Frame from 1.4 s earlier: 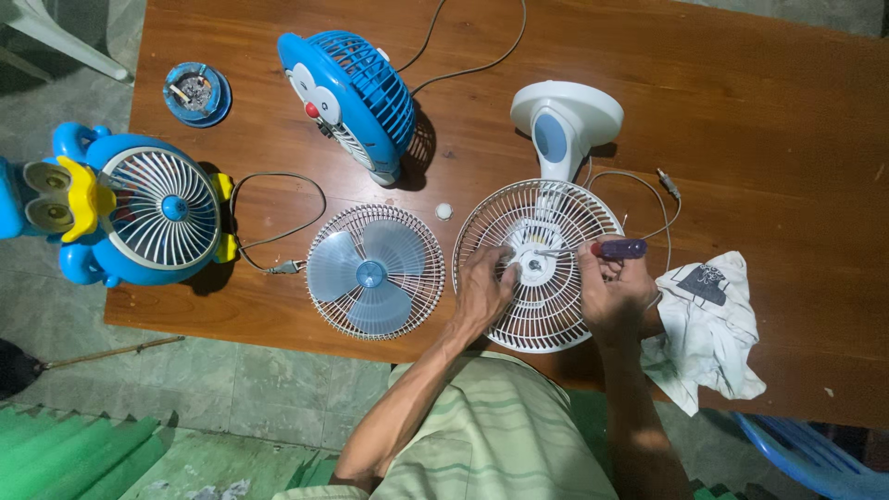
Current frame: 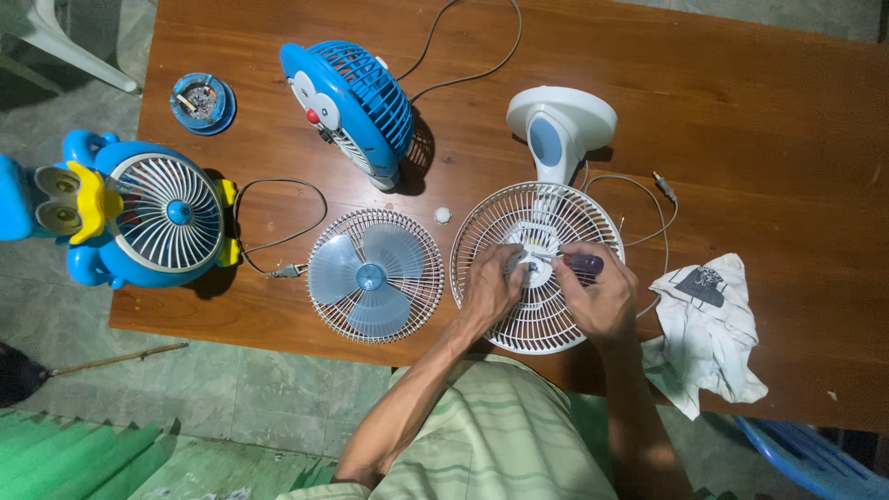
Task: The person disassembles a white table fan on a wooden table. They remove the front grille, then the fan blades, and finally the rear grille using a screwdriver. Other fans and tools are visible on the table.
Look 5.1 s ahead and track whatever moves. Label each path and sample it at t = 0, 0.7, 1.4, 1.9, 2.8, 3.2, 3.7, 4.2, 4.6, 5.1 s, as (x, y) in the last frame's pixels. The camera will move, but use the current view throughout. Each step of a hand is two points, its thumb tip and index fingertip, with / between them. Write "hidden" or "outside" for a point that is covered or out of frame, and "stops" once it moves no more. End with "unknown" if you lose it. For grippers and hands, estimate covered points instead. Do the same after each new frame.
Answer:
screwdriver with purple and red handle: (569, 260) (583, 259) (567, 258) (556, 259) stops
left hand: (521, 266)/(519, 250) (516, 264)/(513, 246) (532, 287)/(512, 251) stops
right hand: (557, 262)/(567, 250) (574, 250)/(588, 248) (550, 261)/(590, 277) (550, 267)/(575, 262) (561, 250)/(574, 243) stops

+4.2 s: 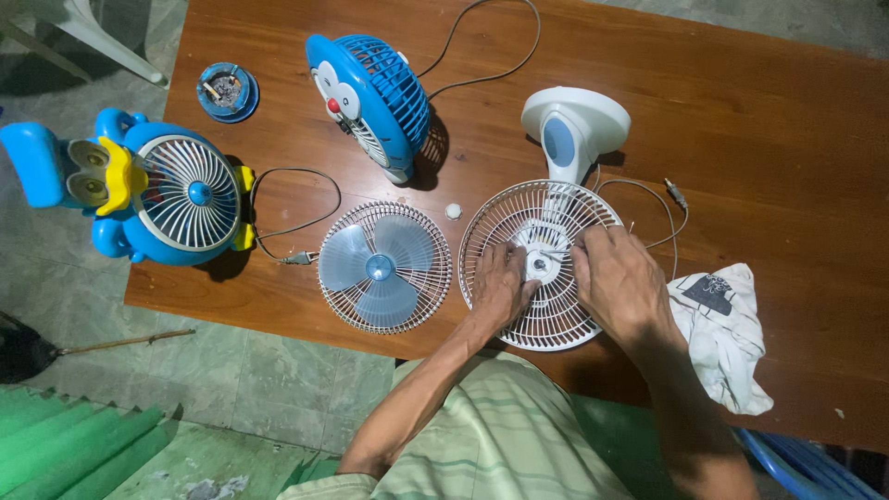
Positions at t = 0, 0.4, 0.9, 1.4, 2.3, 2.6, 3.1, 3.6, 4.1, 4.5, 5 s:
screwdriver with purple and red handle: (563, 253) (563, 254) (563, 254) (563, 254) (564, 254) (564, 255) (562, 254) (564, 255) (561, 257) (580, 259) (580, 258)
right hand: (576, 254)/(587, 243) (576, 254)/(587, 244) (577, 252)/(586, 243) (575, 250)/(584, 244) (574, 252)/(584, 242) (575, 250)/(584, 242) (569, 256)/(575, 244) (569, 262)/(568, 244) (561, 262)/(564, 241) (581, 260)/(587, 242) (583, 257)/(596, 238)

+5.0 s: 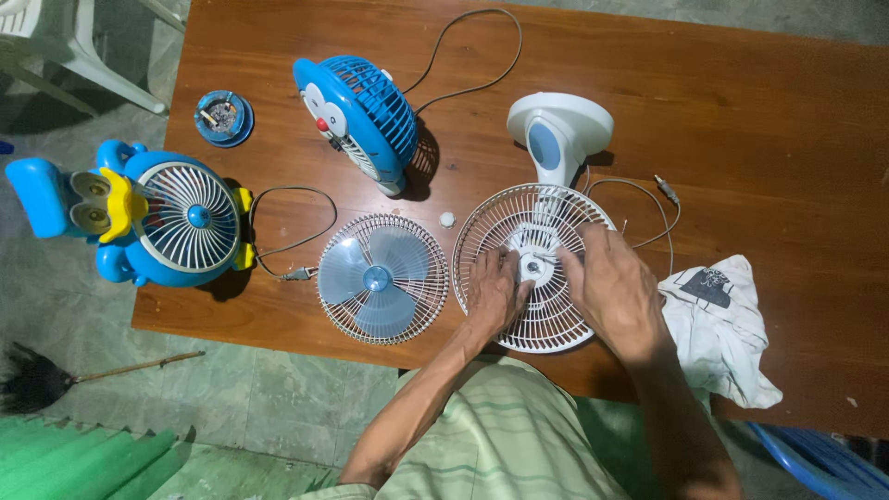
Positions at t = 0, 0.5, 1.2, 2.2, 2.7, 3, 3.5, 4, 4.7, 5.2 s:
left hand: (527, 285)/(514, 255) (528, 284)/(515, 253) (529, 285)/(513, 253) (541, 278)/(523, 253) (536, 262)/(523, 256) (535, 262)/(519, 255) (536, 263)/(515, 249) (525, 262)/(511, 247) (515, 247)/(509, 246) (511, 255)/(506, 251)
right hand: (569, 254)/(581, 235) (566, 258)/(572, 226) (563, 256)/(577, 228) (567, 255)/(571, 228) (563, 264)/(567, 235) (563, 259)/(570, 234) (563, 265)/(567, 239) (558, 261)/(563, 230) (545, 258)/(556, 244) (552, 260)/(549, 237)

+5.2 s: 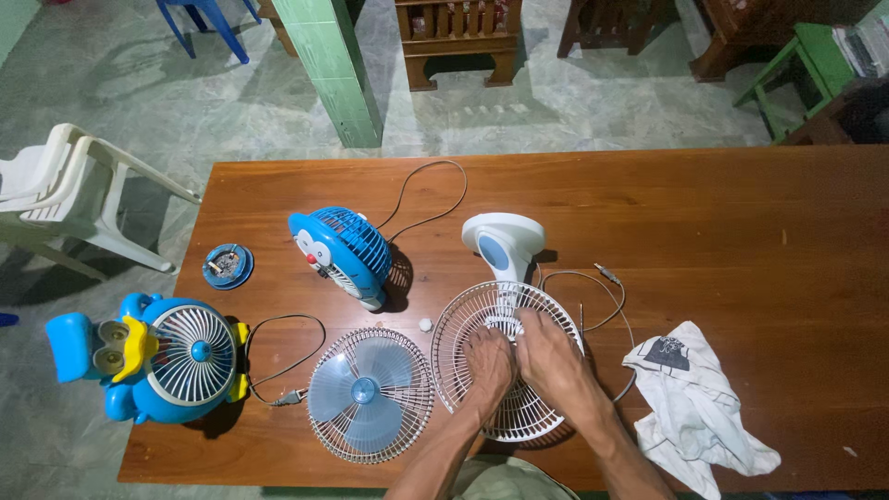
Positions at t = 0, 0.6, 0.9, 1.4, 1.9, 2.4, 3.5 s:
screwdriver with purple and red handle: hidden (516, 342) (554, 354) (546, 366) (521, 360) (531, 358) (626, 377)
left hand: (500, 346)/(496, 343) (511, 344)/(500, 337) (507, 351)/(497, 349) (470, 348)/(462, 337) (442, 356)/(439, 351) (444, 332)/(445, 324) (436, 315)/(435, 315)
right hand: (523, 338)/(518, 318) (522, 348)/(520, 328) (551, 360)/(557, 346) (561, 366)/(564, 360) (537, 357)/(537, 356) (561, 371)/(549, 367) (608, 383)/(627, 396)

